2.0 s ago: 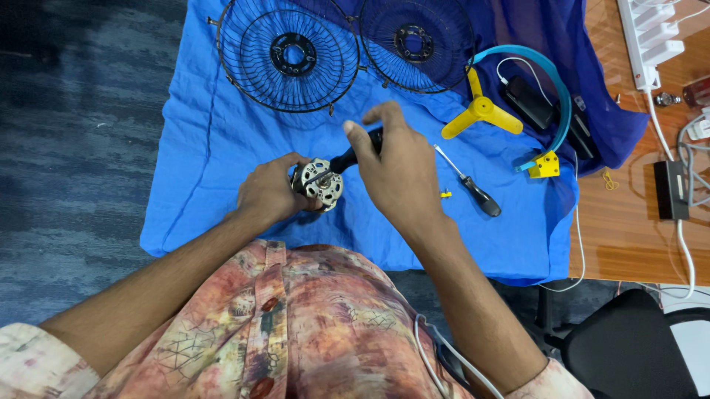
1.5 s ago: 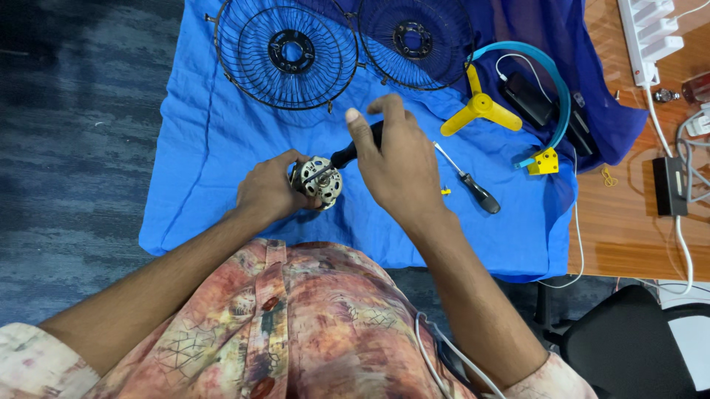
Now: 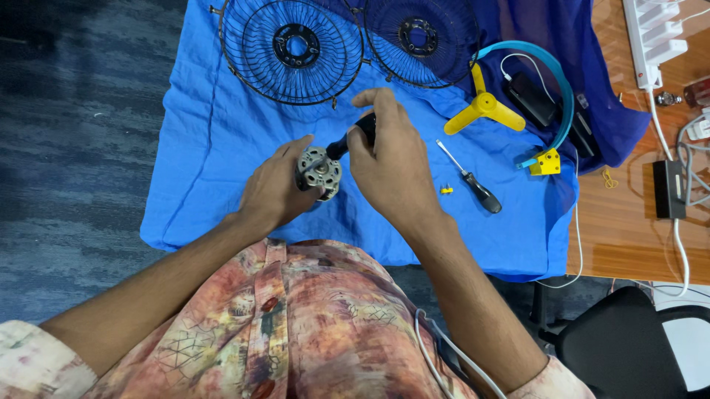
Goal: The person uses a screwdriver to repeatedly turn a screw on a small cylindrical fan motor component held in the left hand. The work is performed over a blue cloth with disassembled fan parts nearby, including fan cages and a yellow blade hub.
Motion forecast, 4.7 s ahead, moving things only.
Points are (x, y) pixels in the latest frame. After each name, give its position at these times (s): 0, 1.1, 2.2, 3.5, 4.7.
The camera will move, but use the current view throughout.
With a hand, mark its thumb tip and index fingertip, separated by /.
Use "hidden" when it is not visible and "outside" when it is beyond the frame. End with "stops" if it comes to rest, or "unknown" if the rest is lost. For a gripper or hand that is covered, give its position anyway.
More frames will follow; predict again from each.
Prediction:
large black-handled screwdriver: (341, 145) (355, 142) (349, 147) (349, 155) (352, 154)
left hand: (322, 189)/(310, 131) (319, 202)/(308, 150) (324, 208)/(314, 156) (320, 214)/(303, 169) (323, 212)/(302, 167)
right hand: (352, 129)/(361, 103) (362, 132)/(380, 119) (361, 112)/(379, 114) (363, 122)/(384, 117) (376, 112)/(394, 125)

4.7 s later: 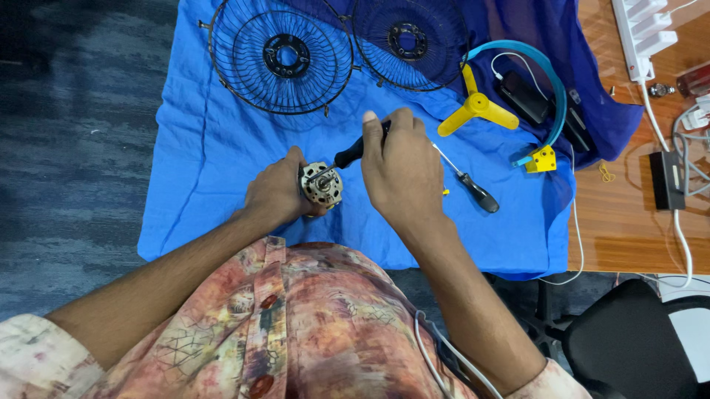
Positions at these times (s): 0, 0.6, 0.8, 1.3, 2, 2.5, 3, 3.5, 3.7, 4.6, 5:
right hand: (369, 115)/(388, 127) (361, 130)/(381, 134) (355, 130)/(367, 110) (360, 130)/(387, 124) (355, 132)/(371, 139) (361, 131)/(378, 115) (354, 132)/(370, 118) (363, 126)/(375, 134) (362, 134)/(366, 120) (360, 123)/(379, 120) (354, 132)/(379, 121)

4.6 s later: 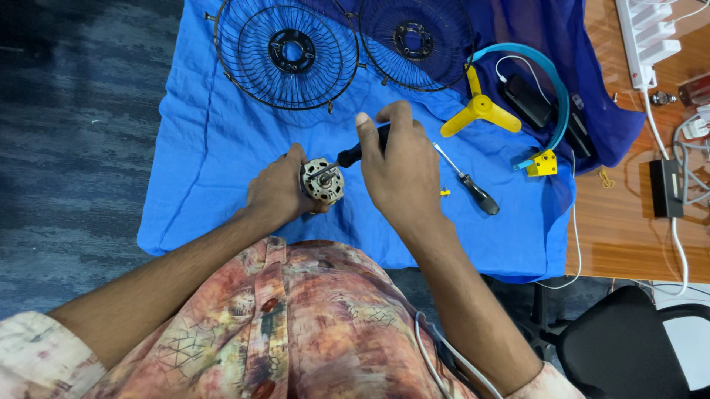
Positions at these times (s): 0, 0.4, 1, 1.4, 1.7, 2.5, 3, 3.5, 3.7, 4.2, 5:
right hand: (365, 122)/(384, 120) (359, 131)/(385, 121) (360, 133)/(374, 127) (359, 133)/(374, 133) (359, 144)/(375, 116) (351, 136)/(363, 125) (352, 130)/(370, 136) (361, 130)/(377, 108) (358, 133)/(374, 130) (363, 132)/(379, 108) (371, 134)/(381, 112)

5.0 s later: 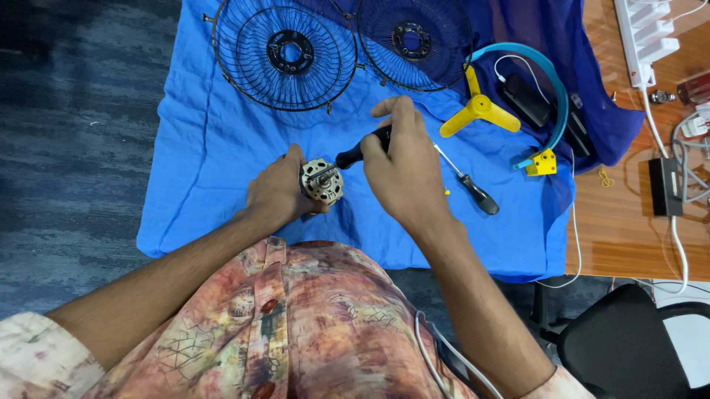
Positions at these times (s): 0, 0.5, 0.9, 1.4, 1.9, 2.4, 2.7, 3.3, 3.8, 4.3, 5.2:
left hand: (325, 214)/(299, 171) (328, 213)/(299, 170) (327, 212)/(300, 170) (327, 211)/(300, 172) (328, 212)/(300, 171) (330, 212)/(301, 170) (328, 214)/(302, 171) (331, 213)/(304, 171) (331, 214)/(303, 170) (329, 214)/(303, 172) (328, 199)/(314, 152)
right hand: (370, 132)/(380, 110) (365, 126)/(377, 126) (363, 132)/(381, 139) (368, 132)/(375, 120) (364, 129)/(369, 124) (364, 136)/(383, 141) (359, 129)/(373, 119) (362, 149)/(382, 150) (361, 143)/(386, 130) (374, 142)/(383, 116) (359, 139)/(382, 131)

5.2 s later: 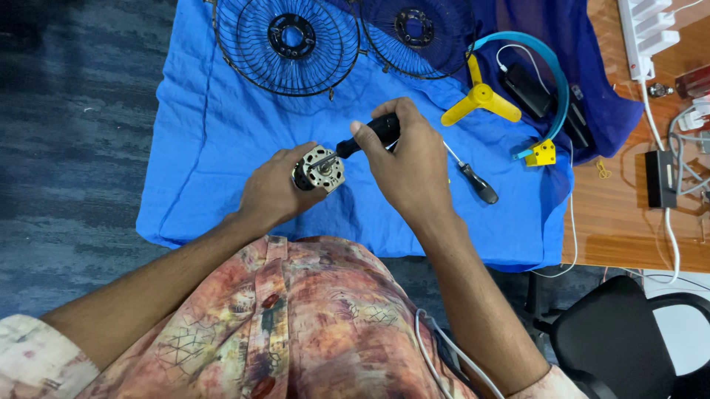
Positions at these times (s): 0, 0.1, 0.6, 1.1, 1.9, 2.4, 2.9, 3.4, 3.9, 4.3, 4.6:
large black-handled screwdriver: (349, 146) (350, 146) (355, 139) (356, 144) (353, 142) (355, 133) (351, 137) (348, 130) (340, 127) (340, 131) (344, 125)
right hand: (358, 132)/(381, 124) (357, 135)/(379, 112) (368, 121)/(386, 113) (366, 124)/(385, 116) (375, 105)/(395, 123) (373, 104)/(383, 88) (376, 87)/(381, 108) (367, 97)/(385, 120) (353, 86)/(364, 80) (342, 84)/(360, 89) (349, 89)/(367, 90)

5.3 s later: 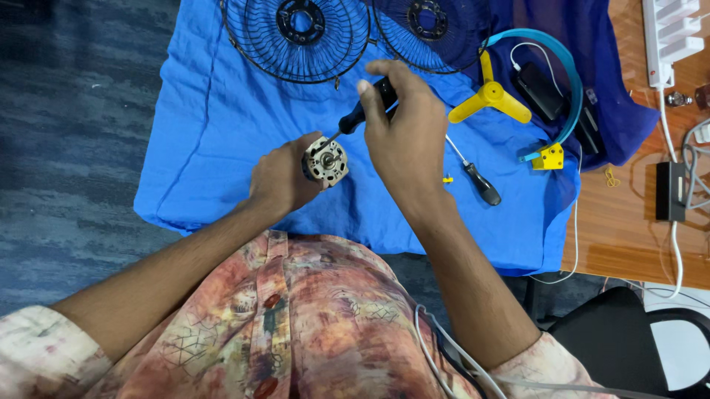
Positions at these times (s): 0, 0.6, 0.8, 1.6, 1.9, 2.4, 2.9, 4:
left hand: (324, 183)/(319, 147) (322, 183)/(313, 127) (324, 175)/(311, 133) (322, 183)/(314, 137) (324, 182)/(314, 135) (323, 183)/(312, 135) stops
right hand: (362, 86)/(375, 69) (366, 83)/(382, 70) (354, 96)/(373, 93) (364, 90)/(372, 74) (369, 71)/(374, 52) (365, 86)/(377, 76) (361, 77)/(387, 66) (377, 80)/(391, 70)

